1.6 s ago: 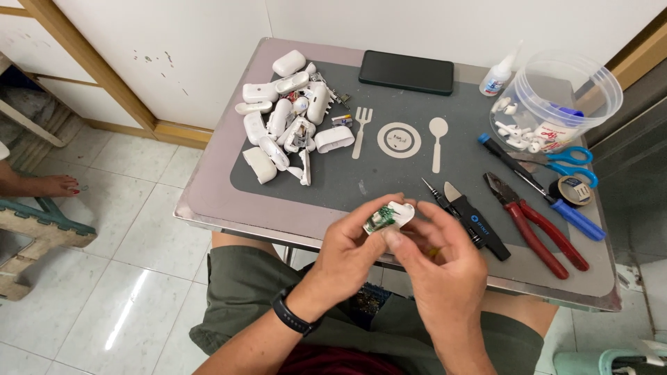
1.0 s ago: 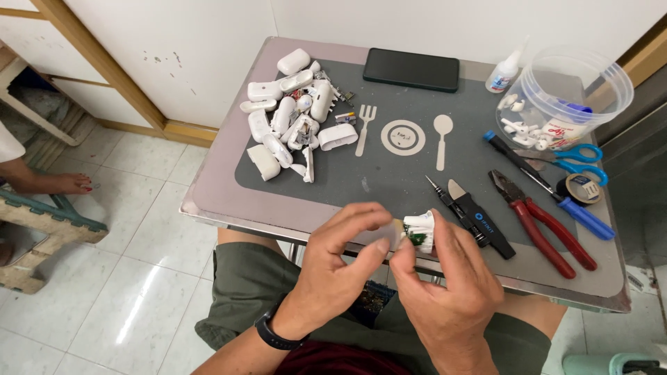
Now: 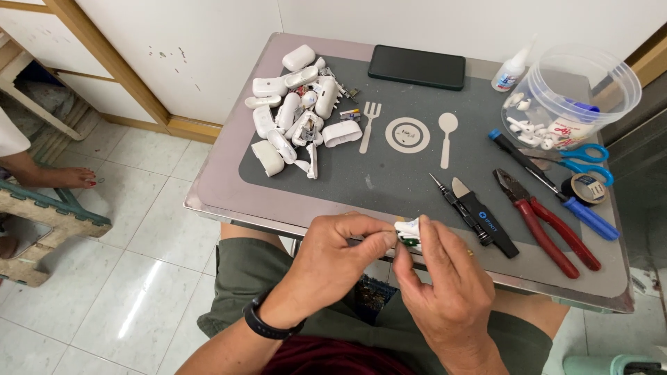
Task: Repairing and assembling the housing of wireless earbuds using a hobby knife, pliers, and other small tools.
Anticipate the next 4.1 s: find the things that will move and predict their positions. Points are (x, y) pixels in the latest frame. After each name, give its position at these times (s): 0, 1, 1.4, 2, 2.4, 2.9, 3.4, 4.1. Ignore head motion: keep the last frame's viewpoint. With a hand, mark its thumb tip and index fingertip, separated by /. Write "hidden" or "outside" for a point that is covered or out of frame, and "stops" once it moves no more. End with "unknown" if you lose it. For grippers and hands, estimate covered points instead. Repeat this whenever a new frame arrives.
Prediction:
white earbud case insert with green circuit board: (409, 233) (412, 222) (409, 223) (413, 216) (415, 212) stops
left hand: (392, 237)/(402, 234) (398, 224)/(403, 217) (394, 215)/(393, 220) (399, 219)/(395, 235) (395, 213)/(402, 206) (397, 206)/(400, 203) (404, 211)/(403, 207) (403, 208)/(404, 218)
right hand: (405, 236)/(423, 220) (407, 231)/(409, 226) (405, 233)/(408, 225) (412, 222)/(424, 207) (413, 218)/(418, 221) (410, 219)/(421, 199) stops

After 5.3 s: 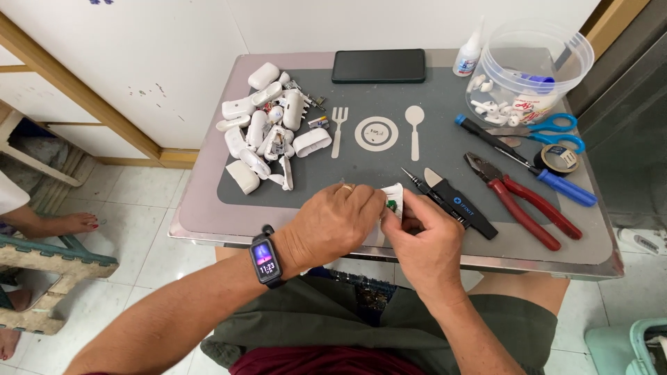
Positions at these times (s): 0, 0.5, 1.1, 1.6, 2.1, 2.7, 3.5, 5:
white earbud case insert with green circuit board: (392, 201) (391, 200) (384, 194) (379, 196) (380, 200) (375, 193) (341, 176) (361, 200)
left hand: (370, 202)/(375, 200) (377, 201)/(380, 216) (378, 209)/(382, 183) (376, 211)/(388, 192) (379, 215)/(382, 195) (377, 206)/(377, 181) (333, 175)/(333, 161) (346, 183)/(356, 184)
right hand: (388, 209)/(396, 189) (388, 211)/(402, 188) (386, 211)/(405, 178) (398, 211)/(386, 213) (397, 213)/(389, 207) (392, 201)/(389, 199) (375, 206)/(366, 203) (367, 205)/(368, 197)

